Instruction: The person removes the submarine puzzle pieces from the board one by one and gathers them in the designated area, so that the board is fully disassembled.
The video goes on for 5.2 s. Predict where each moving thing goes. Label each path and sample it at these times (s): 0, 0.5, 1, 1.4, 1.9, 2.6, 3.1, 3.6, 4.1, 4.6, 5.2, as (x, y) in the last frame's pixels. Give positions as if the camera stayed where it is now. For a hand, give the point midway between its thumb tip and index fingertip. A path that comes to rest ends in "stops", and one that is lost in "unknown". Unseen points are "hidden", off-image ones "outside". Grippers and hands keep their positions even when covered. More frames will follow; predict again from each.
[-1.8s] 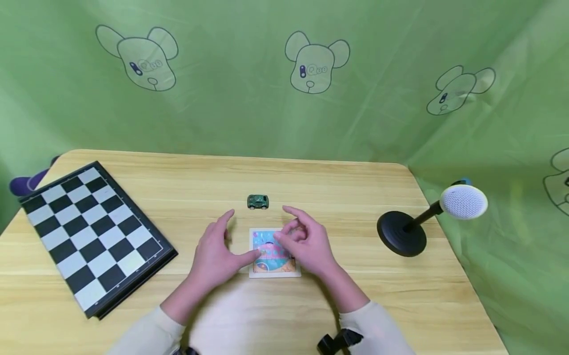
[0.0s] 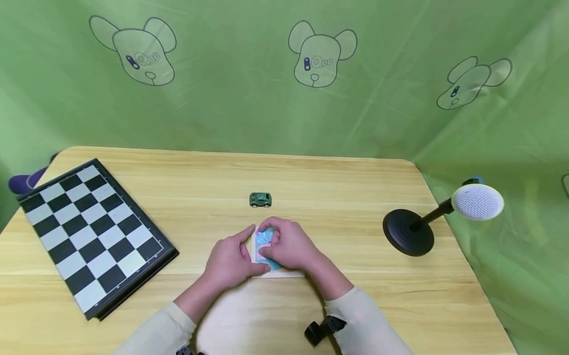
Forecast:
blue corner puzzle piece with pink marking: (263, 236) (263, 235) (265, 236) (267, 237) (269, 238) (267, 240) (268, 240) (282, 236) (300, 233) (313, 228) (314, 230)
right hand: (274, 240) (275, 239) (277, 238) (278, 241) (279, 242) (280, 243) (281, 241) (300, 238) (318, 236) (330, 231) (332, 229)

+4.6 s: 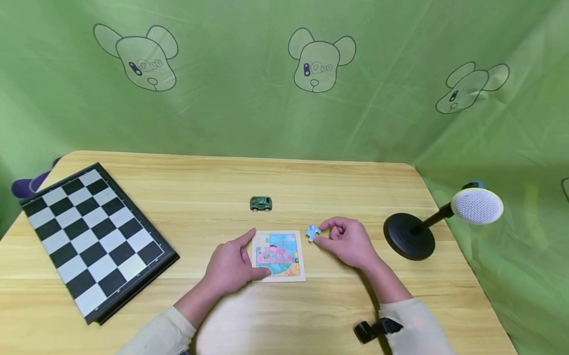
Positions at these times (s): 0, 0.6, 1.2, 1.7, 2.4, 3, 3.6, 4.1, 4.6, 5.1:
right hand: (330, 234) (332, 233) (330, 230) (309, 237) (283, 244) stops

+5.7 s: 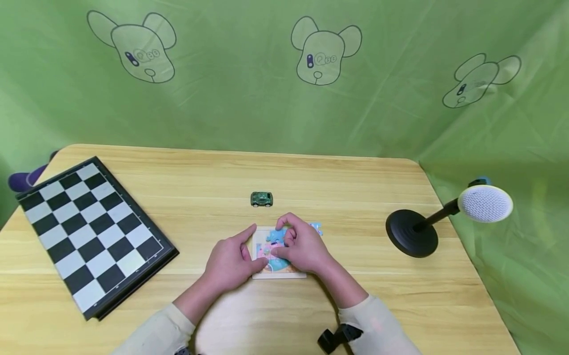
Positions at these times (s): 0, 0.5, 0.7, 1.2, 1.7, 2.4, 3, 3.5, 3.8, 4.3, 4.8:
blue edge puzzle piece: (276, 236) (278, 235) (277, 236) (278, 236) (279, 235) (312, 234) (330, 231) (335, 229) stops
right hand: (288, 240) (289, 239) (290, 240) (291, 239) (297, 238) (329, 236) (347, 233) stops

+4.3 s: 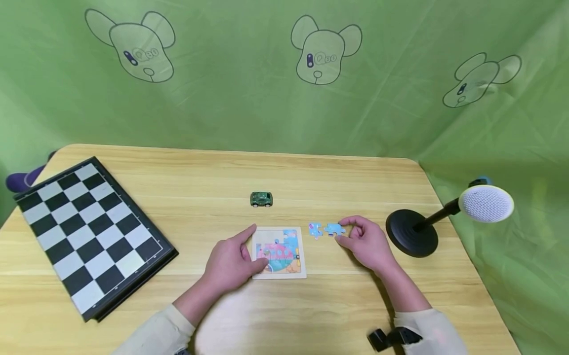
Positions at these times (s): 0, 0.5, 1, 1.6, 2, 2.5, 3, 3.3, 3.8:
blue corner puzzle piece with pale spot: (290, 236) (290, 236) (290, 236) (290, 236) (290, 241) (290, 240) (285, 238) (284, 238) (277, 245)
right hand: (351, 230) (349, 230) (329, 236) (299, 244) (297, 246) (297, 246) (297, 244) (299, 245) (298, 250)

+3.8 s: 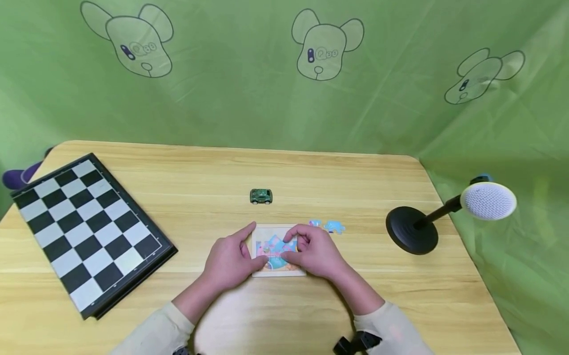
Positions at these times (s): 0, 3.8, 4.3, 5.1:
blue corner puzzle piece with pale spot: (276, 243) (267, 244) (267, 242) (289, 236)
right hand: (298, 248) (284, 244) (283, 243) (306, 240)

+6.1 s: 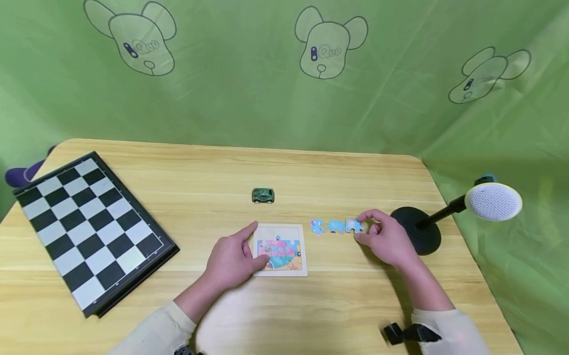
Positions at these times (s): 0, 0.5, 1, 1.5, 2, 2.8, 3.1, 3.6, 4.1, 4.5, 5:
right hand: (369, 227) (368, 224) (369, 225) (357, 225) (300, 237) (281, 250) stops

